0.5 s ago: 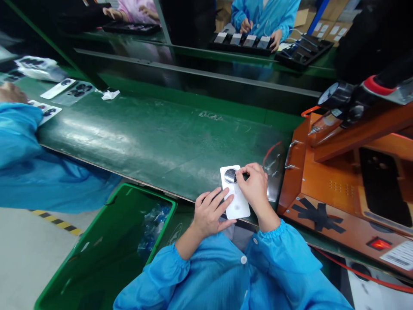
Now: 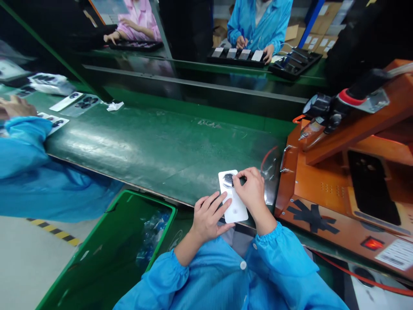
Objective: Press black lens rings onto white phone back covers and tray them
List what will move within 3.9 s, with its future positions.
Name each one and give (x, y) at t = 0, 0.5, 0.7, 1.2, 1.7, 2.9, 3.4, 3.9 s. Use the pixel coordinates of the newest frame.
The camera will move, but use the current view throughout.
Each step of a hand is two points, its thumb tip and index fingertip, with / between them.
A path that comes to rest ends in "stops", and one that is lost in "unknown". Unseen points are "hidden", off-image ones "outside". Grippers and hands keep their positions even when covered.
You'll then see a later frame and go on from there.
white phone back cover with black lens ring: (233, 196) (232, 199) (246, 215) outside (406, 184) outside stops
left hand: (234, 224)/(231, 200) (229, 225)/(228, 199) (230, 243)/(233, 212) (230, 207)/(232, 202) (230, 207)/(231, 202) (309, 222)/(293, 182) (309, 219)/(292, 183) (254, 217)/(263, 208)
right hand: (236, 176)/(237, 178) (240, 207)/(239, 198) (243, 234)/(234, 218) outside/(397, 202) (395, 214)/(374, 190) outside outside (402, 290)/outside

